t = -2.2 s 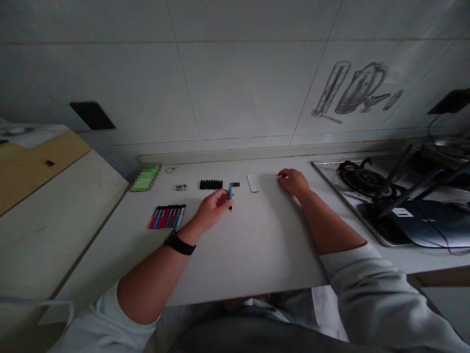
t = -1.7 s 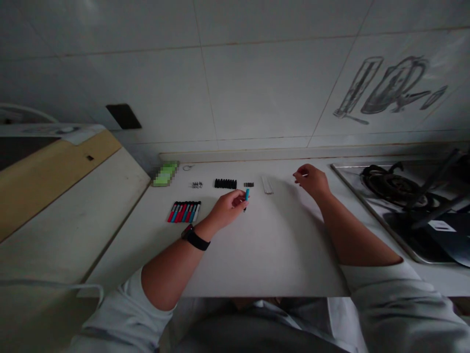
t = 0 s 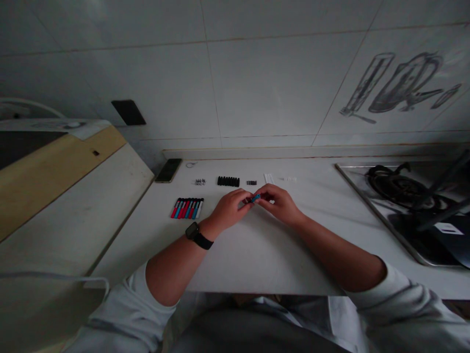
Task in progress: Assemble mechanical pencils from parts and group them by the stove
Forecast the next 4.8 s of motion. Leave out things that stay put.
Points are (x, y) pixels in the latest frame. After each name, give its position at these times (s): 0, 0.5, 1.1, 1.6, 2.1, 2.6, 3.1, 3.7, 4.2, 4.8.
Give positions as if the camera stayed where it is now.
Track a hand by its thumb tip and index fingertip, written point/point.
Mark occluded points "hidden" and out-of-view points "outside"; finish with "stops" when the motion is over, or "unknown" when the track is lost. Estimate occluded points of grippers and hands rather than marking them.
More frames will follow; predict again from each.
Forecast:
blue pencil barrel: (254, 198) (263, 191) (271, 203) (269, 213) stops
left hand: (252, 204)/(254, 202) (255, 206)/(253, 192) (252, 204)/(251, 196) (250, 203)/(250, 198) (246, 203)/(250, 199) (202, 182)/(204, 177) (202, 185)/(204, 182) (224, 186)/(225, 187) (225, 190)/(226, 190) (223, 183)/(224, 184)
right hand: (255, 201)/(255, 198) (264, 188)/(263, 185) (267, 205)/(262, 205) (268, 215)/(263, 215) (264, 209)/(262, 210) (265, 200)/(262, 201) (264, 201)/(262, 202) (265, 193)/(260, 192) (247, 185)/(240, 181) (243, 184)/(241, 185)

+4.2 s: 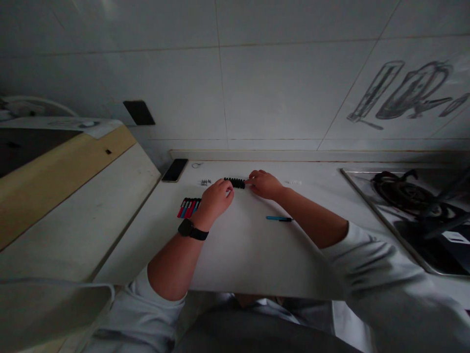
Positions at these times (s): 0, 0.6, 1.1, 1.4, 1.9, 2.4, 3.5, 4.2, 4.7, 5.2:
black pencil grip: (246, 183) (246, 187) (253, 183) (261, 188) (261, 196) stops
silver pencil tip: hidden hidden (232, 182) (242, 188) (250, 195) stops
left hand: (231, 191)/(232, 191) (230, 185)/(230, 185) (231, 183)/(231, 183) (241, 191)/(241, 188) (251, 198)/(248, 194) (252, 197)/(250, 198) (253, 196)/(251, 201) (251, 197)/(250, 196) stops
right hand: (252, 187)/(245, 183) (249, 186)/(246, 186) (252, 185)/(249, 184) (266, 190)/(261, 188) (265, 197)/(261, 194) (265, 198)/(263, 194) (264, 200)/(262, 198) stops

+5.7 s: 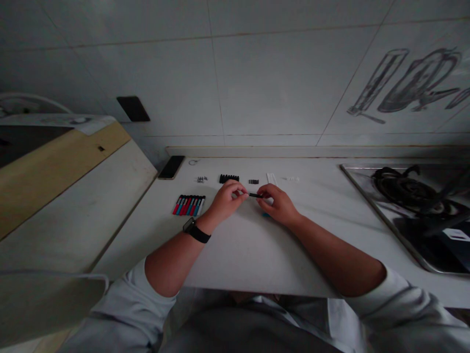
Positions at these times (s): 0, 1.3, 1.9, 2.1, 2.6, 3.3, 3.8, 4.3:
small metal spring: hidden hidden (260, 183) (259, 185) (259, 190) (256, 193) hidden hidden
right hand: (259, 200)/(258, 196) (264, 185)/(260, 182) (263, 188)/(260, 189) (262, 189)/(259, 190) (262, 190)/(262, 190) (258, 194)/(259, 193) (254, 200)/(252, 198) (285, 187)/(280, 183)

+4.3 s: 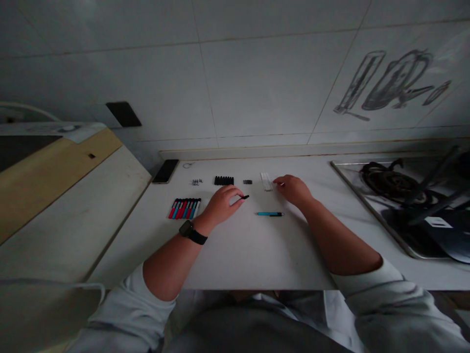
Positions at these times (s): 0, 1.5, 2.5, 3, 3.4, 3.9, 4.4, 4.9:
blue pencil barrel: (270, 214) (270, 214) (270, 214) (270, 214) (266, 212) (264, 188) (267, 186) (260, 195)
black pencil grip: (245, 197) (242, 196) (244, 199) (242, 196) (234, 186) (236, 188) (238, 191) (240, 194)
thin white lead tube: (271, 182) (269, 191) (253, 197) (252, 195) (242, 180) (246, 183) (248, 188) (249, 195)
left hand: (243, 200)/(242, 199) (241, 199)/(240, 198) (243, 201)/(243, 199) (241, 198)/(242, 197) (234, 190)/(234, 187) (235, 192)/(236, 189) (237, 194)/(238, 191) (240, 197)/(241, 196)
right hand: (279, 185)/(274, 182) (270, 199)/(268, 201) (257, 197)/(251, 195) (258, 190)/(255, 181) (265, 215)/(264, 212) (261, 191)/(260, 191) (263, 188)/(261, 187) (257, 195)/(256, 195)

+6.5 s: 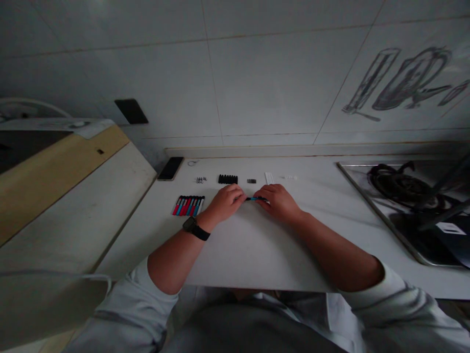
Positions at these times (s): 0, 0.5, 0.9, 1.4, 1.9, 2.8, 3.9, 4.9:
blue pencil barrel: (258, 199) (258, 199) (258, 199) (258, 199) (258, 200) (258, 200) (274, 185) (275, 184)
black pencil grip: (247, 198) (247, 199) (246, 199) (245, 199) (245, 199) (244, 198) (273, 202) (271, 199)
right hand: (257, 200)/(254, 199) (257, 200)/(254, 199) (257, 200)/(254, 199) (257, 200)/(254, 199) (256, 201)/(254, 200) (256, 200)/(254, 198) (275, 175)/(278, 172) (277, 174)/(279, 170)

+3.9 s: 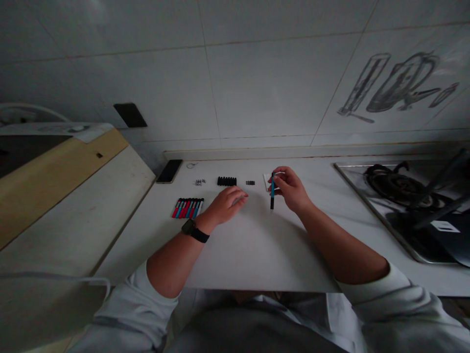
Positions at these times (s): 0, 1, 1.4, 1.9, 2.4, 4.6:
blue pencil barrel: (272, 186) (273, 185) (274, 185) (308, 164) (345, 166) hidden
black pencil grip: (272, 203) (270, 200) (271, 200) (300, 180) (349, 188) hidden
silver pencil tip: (272, 212) (268, 209) (270, 209) (295, 189) hidden hidden
right hand: (273, 176)/(276, 173) (275, 176)/(277, 172) (275, 175)/(277, 171) (313, 155)/(317, 151) (337, 169)/(342, 167) unknown

